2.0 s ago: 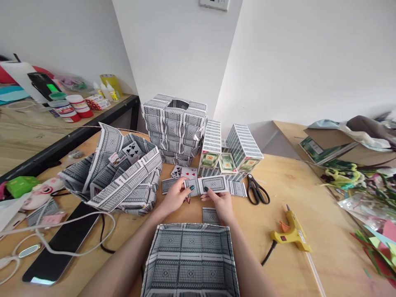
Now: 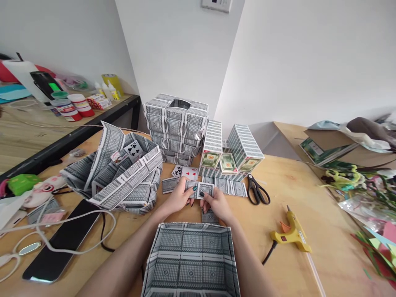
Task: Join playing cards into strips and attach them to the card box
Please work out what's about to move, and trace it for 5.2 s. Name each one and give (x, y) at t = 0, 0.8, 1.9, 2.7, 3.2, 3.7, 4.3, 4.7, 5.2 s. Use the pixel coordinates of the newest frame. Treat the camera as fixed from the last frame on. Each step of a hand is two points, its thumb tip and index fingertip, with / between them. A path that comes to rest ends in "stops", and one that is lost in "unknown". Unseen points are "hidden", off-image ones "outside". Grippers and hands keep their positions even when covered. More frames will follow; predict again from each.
strip of joined playing cards: (192, 189) (194, 185) (192, 180) (194, 187) (197, 187) (200, 191) (201, 190) (202, 190) (216, 199)
gray-backed playing card: (205, 191) (203, 185) (199, 179) (201, 188) (202, 187) hidden hidden hidden hidden
folded gray playing card: (210, 217) (208, 214) (214, 186) (216, 189) (215, 188) (210, 192) (210, 191) (210, 191) hidden
left hand: (196, 188)/(193, 187) (193, 184)/(191, 180) (189, 182)/(188, 176) (191, 186)/(191, 182) (193, 186)/(192, 183) (195, 188)/(191, 187) (196, 191)/(193, 187) (198, 190)/(195, 186) (178, 179)/(176, 167)
right hand: (202, 192)/(204, 198) (209, 217)/(212, 207) (215, 189)/(218, 180) (213, 189)/(216, 181) (212, 189)/(215, 183) (207, 192)/(211, 186) (206, 193)/(210, 185) (204, 193)/(210, 183) (225, 189)/(225, 192)

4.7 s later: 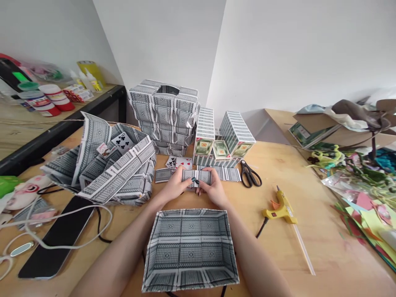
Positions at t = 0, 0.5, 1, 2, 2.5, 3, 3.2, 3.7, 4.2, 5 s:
strip of joined playing cards: (196, 178) (210, 185) (217, 175) (208, 174) (208, 175) (210, 173) (211, 174) (206, 178) (214, 170) (213, 171)
gray-backed playing card: hidden (180, 164) (181, 164) (178, 164) (177, 162) (180, 167) (178, 171) (183, 174) stops
left hand: (193, 179)/(189, 175) (172, 169)/(169, 158) (175, 182)/(174, 161) (177, 169)/(176, 163) (177, 168)/(177, 171) (179, 170)/(176, 178) (179, 172)/(179, 172) (184, 173)/(184, 164) (184, 173)/(184, 168) (186, 174)/(185, 170)
right hand: (199, 181)/(204, 171) (218, 175)/(219, 179) (226, 172)/(228, 175) (215, 173)/(218, 172) (215, 172)/(216, 173) (214, 173)/(216, 176) (215, 172)/(215, 177) (203, 183)/(205, 185) (211, 173)/(209, 181) (208, 175)/(205, 178)

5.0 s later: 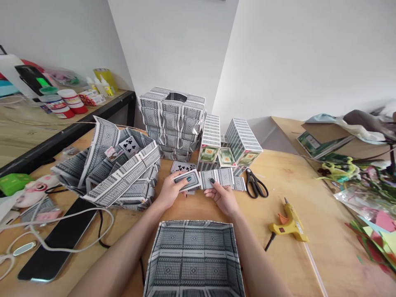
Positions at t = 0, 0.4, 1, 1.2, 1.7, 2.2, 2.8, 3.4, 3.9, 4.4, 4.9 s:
strip of joined playing cards: (217, 178) (216, 178) (216, 179) (216, 179) (213, 179) (212, 179) (210, 180) (209, 181) (208, 181) (207, 188) (207, 185)
gray-backed playing card: (187, 181) (188, 182) (189, 184) (189, 184) (189, 186) (191, 184) (191, 184) (192, 184) (191, 184) (192, 187) (192, 184)
left hand: (190, 180)/(189, 176) (192, 181)/(191, 178) (193, 183)/(192, 182) (193, 183)/(192, 181) (193, 185)/(193, 182) (191, 181)/(192, 181) (189, 179)/(191, 181) (193, 181)/(196, 182) (191, 179)/(195, 182) (192, 183)/(195, 188) (185, 181)/(188, 180)
right hand: (212, 183)/(209, 186) (212, 183)/(209, 186) (211, 183)/(208, 185) (211, 183)/(207, 184) (210, 184)/(205, 190) (207, 184)/(202, 192) (206, 183)/(202, 196) (207, 184)/(203, 197) (207, 187)/(206, 192) (211, 189)/(211, 182) (212, 187)/(213, 183)

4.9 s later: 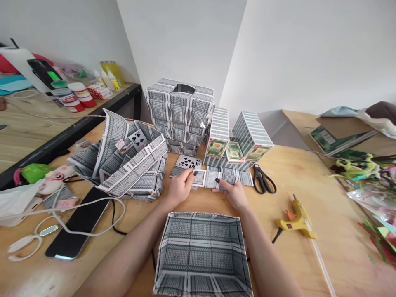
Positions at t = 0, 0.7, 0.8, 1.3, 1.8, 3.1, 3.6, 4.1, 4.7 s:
strip of joined playing cards: (214, 179) (223, 170) (224, 170) (223, 169) (224, 169) (217, 174) (216, 176) (215, 177) (213, 178)
gray-backed playing card: (199, 177) (205, 165) (207, 165) (205, 164) (206, 164) (198, 173) (198, 176) (197, 178) hidden
folded gray playing card: (176, 172) (189, 170) (189, 170) (195, 175) (191, 170) (185, 172) (185, 174) (186, 175) (190, 177)
left hand: (192, 174)/(195, 173) (192, 174)/(189, 160) (193, 174)/(190, 161) (195, 180)/(195, 162) (190, 171)/(189, 164) (187, 168)/(185, 165) (186, 168)/(185, 167) (187, 169)/(187, 168) (191, 172)/(191, 172)
right hand: (219, 181)/(220, 177) (225, 174)/(224, 174) (226, 174)/(225, 173) (225, 176)/(226, 173) (226, 175)/(228, 172) (218, 180)/(215, 179) (219, 182)/(217, 181) (218, 183)/(217, 183) (214, 183)/(212, 182)

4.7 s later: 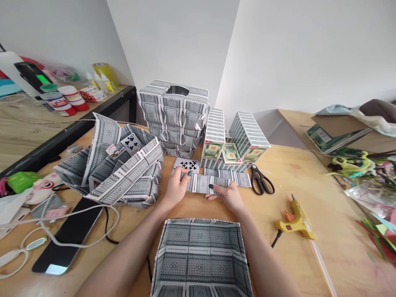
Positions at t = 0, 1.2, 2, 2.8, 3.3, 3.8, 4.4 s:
strip of joined playing cards: (208, 184) (208, 184) (219, 191) (236, 198) stops
folded gray playing card: hidden hidden hidden (227, 176) (227, 175) (214, 182) (213, 179)
gray-backed playing card: hidden hidden hidden hidden hidden (187, 168) (193, 175)
left hand: (188, 175)/(188, 175) (199, 186)/(195, 170) (198, 185)/(199, 183) (193, 181)/(196, 177) (194, 180)/(198, 173) (187, 174)/(192, 171) (186, 173)/(189, 170)
right hand: (211, 187)/(210, 186) (211, 186)/(210, 183) (230, 181)/(230, 180) (231, 182)/(237, 176) (224, 181)/(231, 169) (210, 189)/(218, 174) (215, 181)/(219, 174)

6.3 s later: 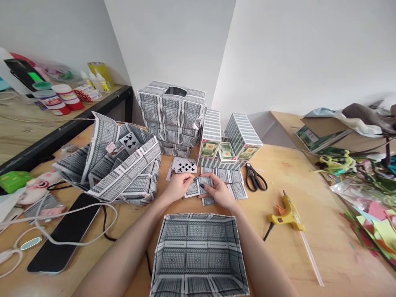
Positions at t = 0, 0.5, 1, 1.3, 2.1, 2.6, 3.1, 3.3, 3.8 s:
folded gray playing card: (205, 185) (204, 186) (223, 176) (223, 176) (212, 181) (213, 181) (219, 176) (217, 176) (214, 178)
gray-backed playing card: (192, 188) (192, 188) (211, 174) (212, 174) (198, 181) (199, 181) (207, 171) (206, 170) (201, 174)
left hand: (193, 179)/(195, 183) (193, 178)/(191, 185) (191, 176)/(195, 174) (196, 183)/(200, 175) (198, 185)/(202, 172) (196, 185)/(200, 174) (189, 179)/(193, 168) (188, 179)/(194, 170) (188, 179)/(193, 166)
right hand: (203, 186)/(201, 177) (202, 188)/(199, 177) (221, 174)/(222, 169) (220, 175)/(221, 170) (212, 177)/(213, 172) (213, 177)/(213, 173) (217, 172)/(219, 169) (216, 173)/(218, 169) (210, 177)/(210, 171)

